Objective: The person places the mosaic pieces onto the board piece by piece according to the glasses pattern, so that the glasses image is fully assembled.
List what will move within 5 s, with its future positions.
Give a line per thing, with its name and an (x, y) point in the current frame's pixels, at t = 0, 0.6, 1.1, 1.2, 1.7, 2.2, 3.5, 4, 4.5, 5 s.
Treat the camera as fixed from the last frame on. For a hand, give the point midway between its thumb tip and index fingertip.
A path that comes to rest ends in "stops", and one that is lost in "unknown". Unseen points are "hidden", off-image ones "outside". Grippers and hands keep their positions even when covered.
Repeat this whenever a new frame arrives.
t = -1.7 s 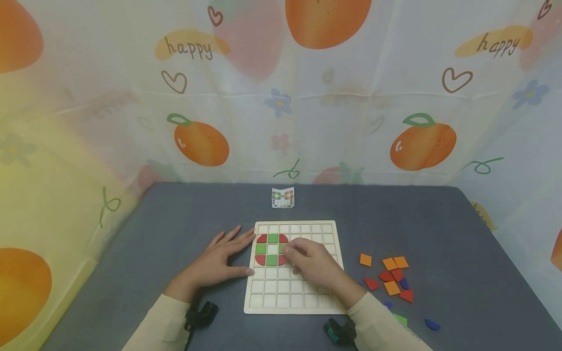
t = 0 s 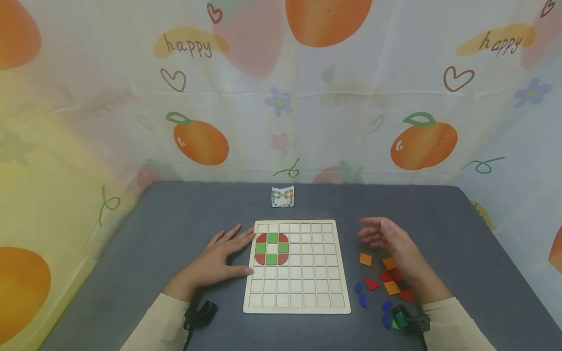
green square tile: (396, 324) (396, 324) (396, 324) (396, 324) (396, 316) (389, 306) (340, 260) (317, 247) (302, 248) (295, 248)
right hand: (364, 222) (367, 245) (372, 280) (376, 290) (381, 313) (381, 305) (334, 260) (313, 248) (297, 247) (290, 248)

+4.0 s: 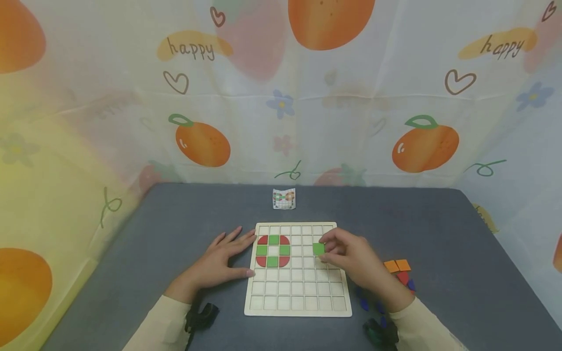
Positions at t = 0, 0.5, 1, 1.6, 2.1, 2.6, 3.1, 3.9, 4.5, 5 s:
green square tile: (319, 250) (304, 250) (296, 250) stops
orange square tile: (367, 262) (367, 262) (367, 262) (367, 262) (367, 262) (367, 262) (367, 262) (368, 260) (366, 245) (354, 234)
right hand: (314, 250) (298, 249) (292, 250) (293, 247) (294, 240) (330, 213) (361, 211) (357, 255) (355, 244) (347, 232)

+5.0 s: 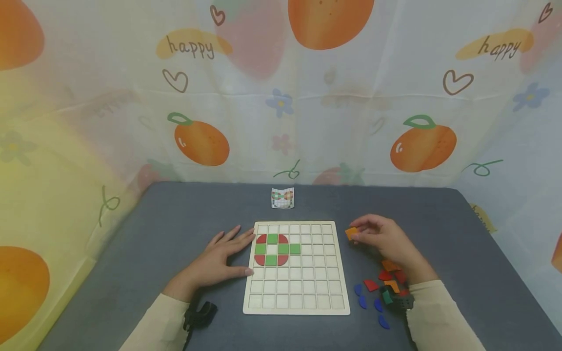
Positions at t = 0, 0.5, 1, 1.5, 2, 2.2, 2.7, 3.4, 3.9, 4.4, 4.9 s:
orange square tile: (352, 233) (330, 234) (311, 245) (306, 248) stops
right hand: (346, 231) (324, 233) (305, 242) (300, 241) (302, 237) (302, 236) (317, 223) (357, 218) (357, 261) (352, 266) (351, 264)

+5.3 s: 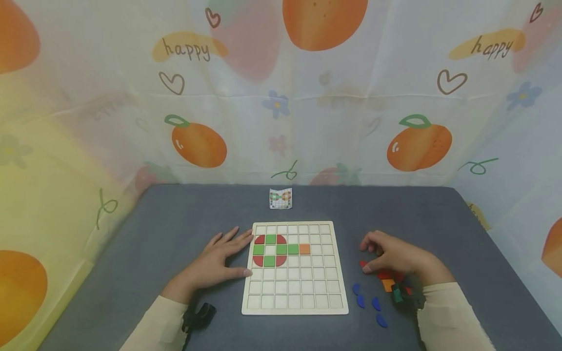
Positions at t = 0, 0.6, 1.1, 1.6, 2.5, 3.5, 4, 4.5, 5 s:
red quarter-circle tile: (364, 265) (360, 253) (355, 243) (345, 238) (313, 233) (304, 239) stops
right hand: (356, 259) (354, 254) (346, 242) (336, 233) (309, 230) (300, 234) (306, 224) (339, 207) (363, 211)

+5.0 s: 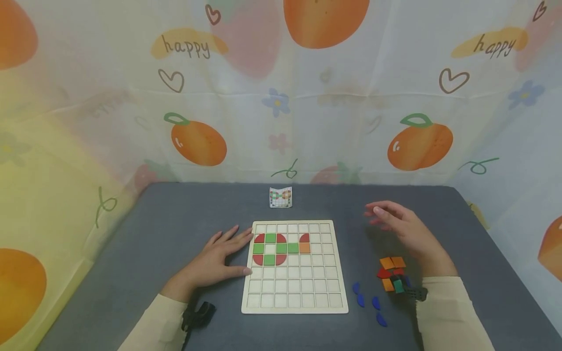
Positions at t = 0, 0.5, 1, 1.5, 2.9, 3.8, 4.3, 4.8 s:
orange square tile: (386, 262) (386, 262) (386, 263) (386, 260) (347, 225) (317, 237) stops
right hand: (364, 210) (373, 245) (376, 258) (378, 261) (342, 226) (314, 235) stops

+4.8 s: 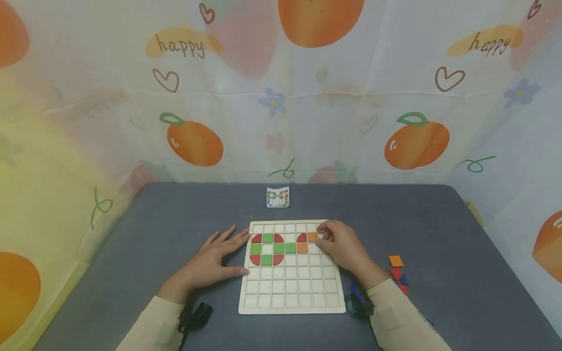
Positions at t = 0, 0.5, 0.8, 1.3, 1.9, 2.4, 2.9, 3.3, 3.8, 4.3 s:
red quarter-circle tile: (381, 274) (381, 274) (381, 274) (381, 274) (381, 274) (380, 274) (378, 266) (380, 263) (380, 257) (382, 246)
right hand: (311, 236) (310, 228) (321, 215) (354, 212) (372, 237) (366, 261) (368, 263) (371, 262) (370, 255) (370, 245)

